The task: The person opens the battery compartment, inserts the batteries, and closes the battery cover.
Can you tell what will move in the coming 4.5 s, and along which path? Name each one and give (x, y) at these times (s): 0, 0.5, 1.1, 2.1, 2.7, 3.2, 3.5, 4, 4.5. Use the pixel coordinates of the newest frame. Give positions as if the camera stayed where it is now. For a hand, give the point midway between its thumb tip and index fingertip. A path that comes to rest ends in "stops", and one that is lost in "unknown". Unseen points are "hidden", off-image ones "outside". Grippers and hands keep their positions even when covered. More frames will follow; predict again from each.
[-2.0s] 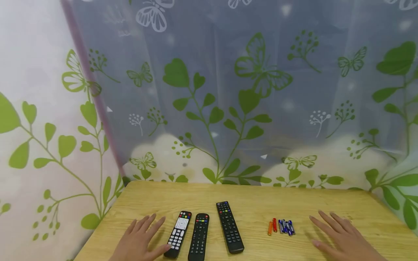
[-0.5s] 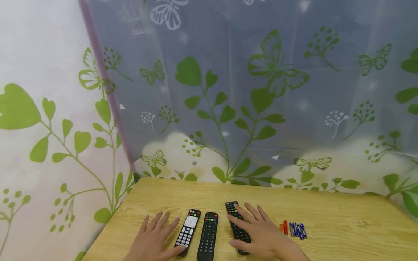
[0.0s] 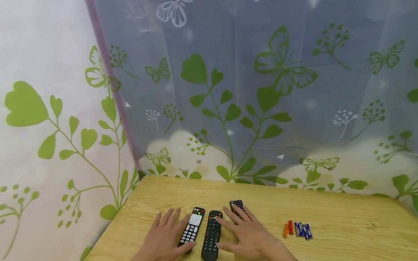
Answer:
black remote control with white buttons: (193, 228) (193, 228) (194, 227) (195, 226) (196, 226) (196, 224) (198, 217) (201, 207) (203, 204)
left hand: (193, 222) (195, 222) (194, 224) (195, 225) (195, 225) (196, 225) (199, 216) (204, 201) (206, 197)

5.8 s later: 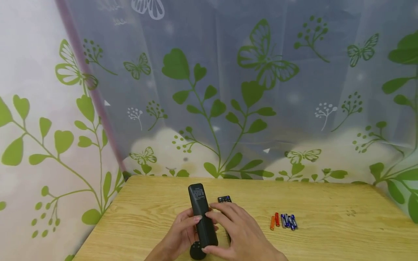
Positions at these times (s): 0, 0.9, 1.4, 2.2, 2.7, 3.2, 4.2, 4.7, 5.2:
black remote control with white buttons: (202, 216) (203, 224) (203, 225) (204, 221) (206, 222) (207, 223) (207, 224) (203, 221) (202, 221)
black battery cover: (207, 234) (209, 242) (210, 243) (212, 238) (214, 238) (214, 239) (214, 240) (212, 238) (214, 233)
right hand: (205, 225) (204, 234) (207, 236) (219, 228) (221, 233) unknown

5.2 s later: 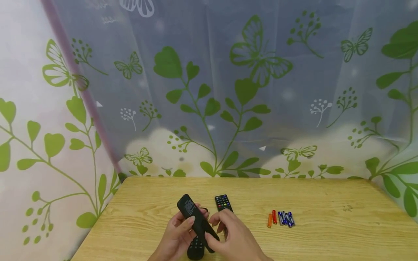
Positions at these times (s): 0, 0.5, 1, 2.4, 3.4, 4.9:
black remote control with white buttons: (198, 222) (197, 223) (196, 224) (193, 225) (185, 222) (183, 221)
black battery cover: (210, 233) (209, 234) (209, 233) (273, 206) (318, 218) (315, 220)
left hand: (197, 207) (196, 207) (197, 209) (194, 209) (186, 206) (184, 204)
right hand: (207, 223) (205, 223) (205, 224) (268, 199) (309, 208) (307, 213)

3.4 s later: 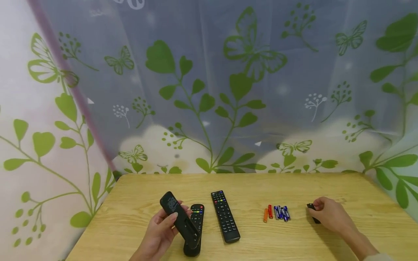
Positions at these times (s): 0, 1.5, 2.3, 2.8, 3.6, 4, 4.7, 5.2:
orange battery: (266, 215) (266, 215) (266, 215) (266, 215) (264, 213) (263, 212) (259, 207) (241, 212)
right hand: (304, 203) (302, 207) (271, 202) (262, 210) (261, 211) (259, 210) (256, 205) (240, 211)

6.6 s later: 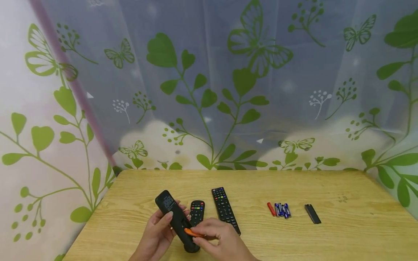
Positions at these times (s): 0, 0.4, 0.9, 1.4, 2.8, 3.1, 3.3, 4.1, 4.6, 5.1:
orange battery: (191, 233) (193, 237) (190, 236) (187, 237) stops

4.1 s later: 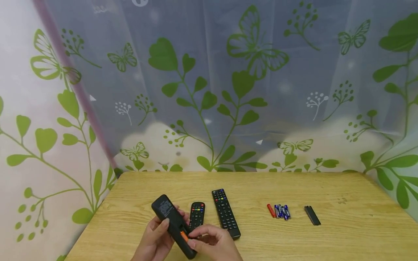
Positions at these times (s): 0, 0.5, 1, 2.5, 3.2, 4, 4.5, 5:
red battery: (271, 210) (271, 210) (271, 210) (271, 210) (266, 205) (264, 201) (226, 213) (191, 231)
right hand: (190, 231) (185, 230) (186, 229) (264, 193) (262, 204) (258, 200) (222, 206) (190, 222)

